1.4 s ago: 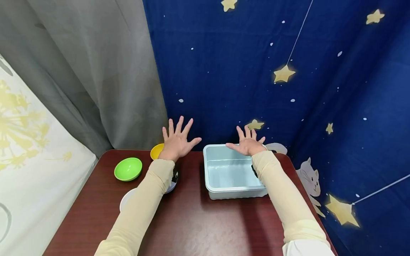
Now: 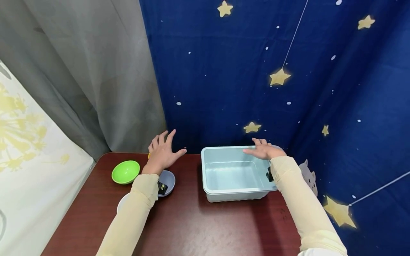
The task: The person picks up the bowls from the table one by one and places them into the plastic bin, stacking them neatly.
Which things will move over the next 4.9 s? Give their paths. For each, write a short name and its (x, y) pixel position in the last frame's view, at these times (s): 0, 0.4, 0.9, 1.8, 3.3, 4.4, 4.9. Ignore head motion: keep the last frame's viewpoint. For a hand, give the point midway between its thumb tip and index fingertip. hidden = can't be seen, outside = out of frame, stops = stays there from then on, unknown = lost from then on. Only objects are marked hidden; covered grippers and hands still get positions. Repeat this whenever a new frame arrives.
light blue bowl: (163, 183) (163, 183) (163, 183) (163, 183) (162, 182) (164, 175) (166, 174)
left hand: (176, 140) (170, 147) (165, 154) (158, 169) (163, 181) (162, 174) (164, 172)
right hand: (246, 145) (253, 148) (256, 150) (258, 161) (261, 161) stops

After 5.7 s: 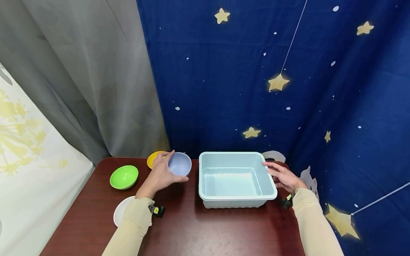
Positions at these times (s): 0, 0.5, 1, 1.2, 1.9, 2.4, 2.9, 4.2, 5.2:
light blue bowl: (179, 165) (192, 159) (204, 157) (209, 156) (217, 154) (220, 156) (221, 158) (229, 161) (229, 167)
left hand: (177, 164) (190, 159) (202, 157) (207, 156) (215, 155) (218, 157) (220, 158) (227, 162) (228, 168)
right hand: (262, 167) (262, 167) (262, 168) (262, 168) (260, 168) (257, 170) (254, 172) stops

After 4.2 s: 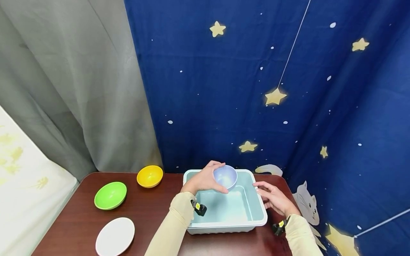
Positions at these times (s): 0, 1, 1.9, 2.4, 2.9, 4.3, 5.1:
light blue bowl: (225, 177) (225, 183) (225, 189) (225, 193) (225, 196) (222, 200) (223, 202)
left hand: (223, 178) (224, 183) (225, 190) (223, 195) (223, 197) (221, 201) (221, 201)

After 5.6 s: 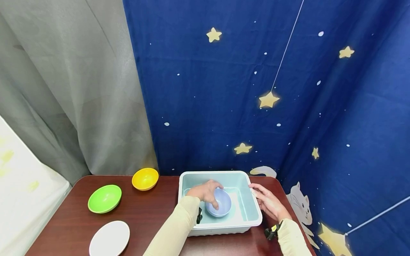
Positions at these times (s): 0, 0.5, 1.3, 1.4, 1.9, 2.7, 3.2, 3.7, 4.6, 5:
left hand: (217, 200) (219, 197) (221, 182) (220, 180) (210, 173) (181, 175) (170, 182) (153, 189) (129, 212) (124, 219)

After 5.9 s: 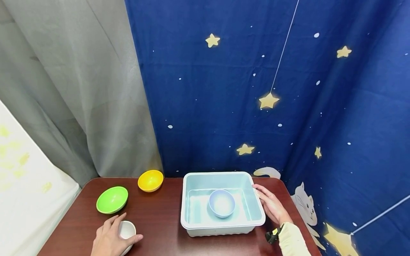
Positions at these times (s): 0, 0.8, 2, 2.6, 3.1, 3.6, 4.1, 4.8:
white bowl: (118, 239) (118, 239) (118, 237) (120, 233) (124, 230) (129, 222) (133, 217) (143, 201)
left hand: (129, 225) (128, 229) (126, 226) (127, 221) (133, 219) (138, 213) (142, 206) (150, 194)

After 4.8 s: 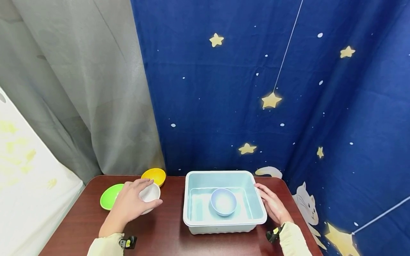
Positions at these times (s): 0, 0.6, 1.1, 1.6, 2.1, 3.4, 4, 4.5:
white bowl: (146, 198) (156, 184) (165, 174) (176, 172) (186, 168) (209, 164) (218, 169) (221, 173)
left hand: (153, 191) (162, 180) (171, 170) (181, 167) (192, 165) (214, 162) (223, 169) (227, 174)

